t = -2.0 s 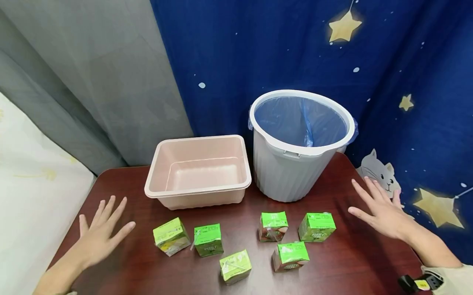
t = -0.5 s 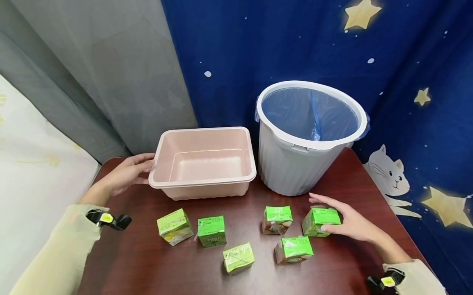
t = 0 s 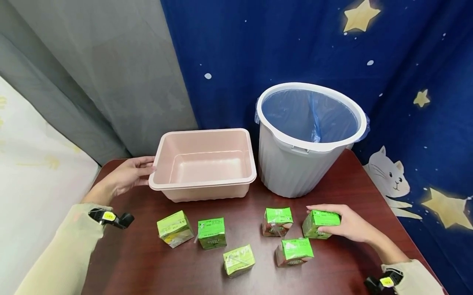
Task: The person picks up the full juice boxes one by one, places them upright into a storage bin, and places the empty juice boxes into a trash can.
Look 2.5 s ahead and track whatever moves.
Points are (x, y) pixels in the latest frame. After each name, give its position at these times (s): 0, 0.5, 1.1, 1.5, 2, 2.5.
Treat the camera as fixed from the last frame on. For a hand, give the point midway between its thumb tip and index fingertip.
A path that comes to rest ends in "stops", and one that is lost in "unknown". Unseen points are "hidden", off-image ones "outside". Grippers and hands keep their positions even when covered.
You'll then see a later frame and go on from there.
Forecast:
green juice box: (321, 225) (327, 217) (318, 200) (287, 178) (241, 152) (205, 129)
right hand: (309, 219) (315, 208) (302, 189) (270, 168) (222, 141) (185, 122)

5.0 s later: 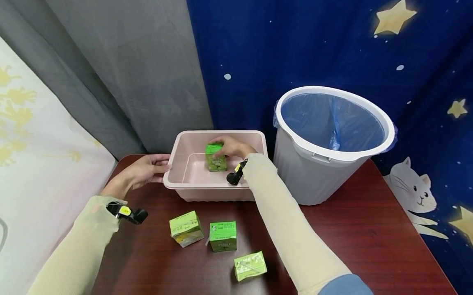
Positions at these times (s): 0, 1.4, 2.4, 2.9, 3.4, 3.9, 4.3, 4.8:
red and green juice box: hidden (310, 264) (310, 264) (310, 264) (310, 265) (314, 265) (321, 261) (325, 242)
right hand: (206, 152) (224, 200) (322, 262) (303, 265) (295, 262) (300, 259) (306, 251) (310, 232)

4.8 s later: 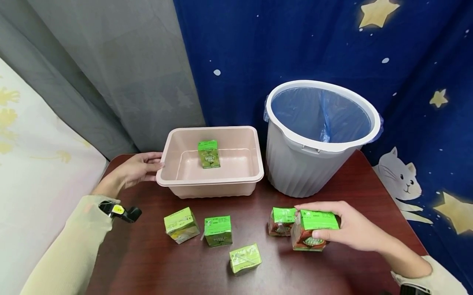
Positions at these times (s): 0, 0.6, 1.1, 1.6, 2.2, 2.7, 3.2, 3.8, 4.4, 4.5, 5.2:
red and green juice box: (314, 230) (304, 202) (279, 179) (254, 152) (236, 130) (230, 128) (228, 134) (229, 141) (231, 148) (231, 149) (233, 155)
right hand: (301, 222) (288, 191) (262, 166) (236, 137) (213, 120) (210, 121) (212, 128) (215, 135) (220, 140) (220, 141) (224, 148)

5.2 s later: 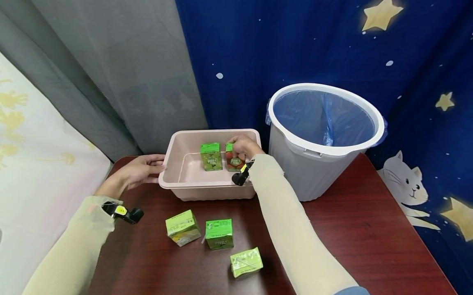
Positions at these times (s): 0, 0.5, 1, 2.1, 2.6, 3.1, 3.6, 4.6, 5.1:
right hand: (227, 150) (227, 150) (211, 142) (246, 195) (276, 207) (288, 215) (276, 220) (272, 217) (274, 209)

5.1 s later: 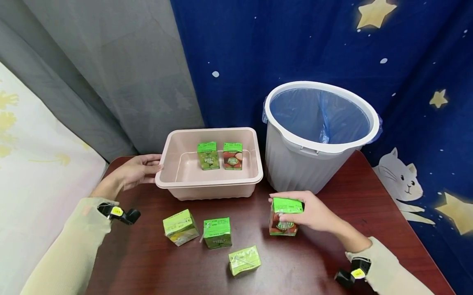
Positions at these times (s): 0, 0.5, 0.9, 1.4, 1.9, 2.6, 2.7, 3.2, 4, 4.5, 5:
red and green juice box: (285, 216) (282, 197) (266, 185) (237, 157) (217, 142) (206, 141) (205, 144) (206, 153) (209, 163) (210, 168) (209, 170)
right hand: (270, 207) (265, 186) (248, 171) (217, 145) (196, 134) (188, 134) (188, 136) (188, 147) (193, 159) (195, 166) (195, 167)

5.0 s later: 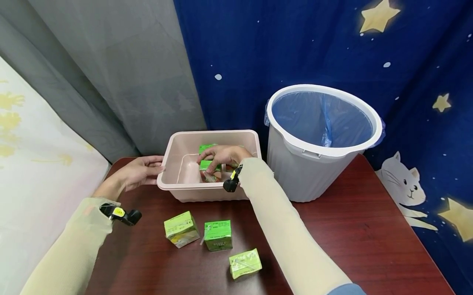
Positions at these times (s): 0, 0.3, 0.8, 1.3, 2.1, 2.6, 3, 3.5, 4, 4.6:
right hand: (197, 169) (196, 164) (192, 157) (201, 167) (249, 195) (301, 199) (352, 178) (388, 133) (373, 118) (370, 117)

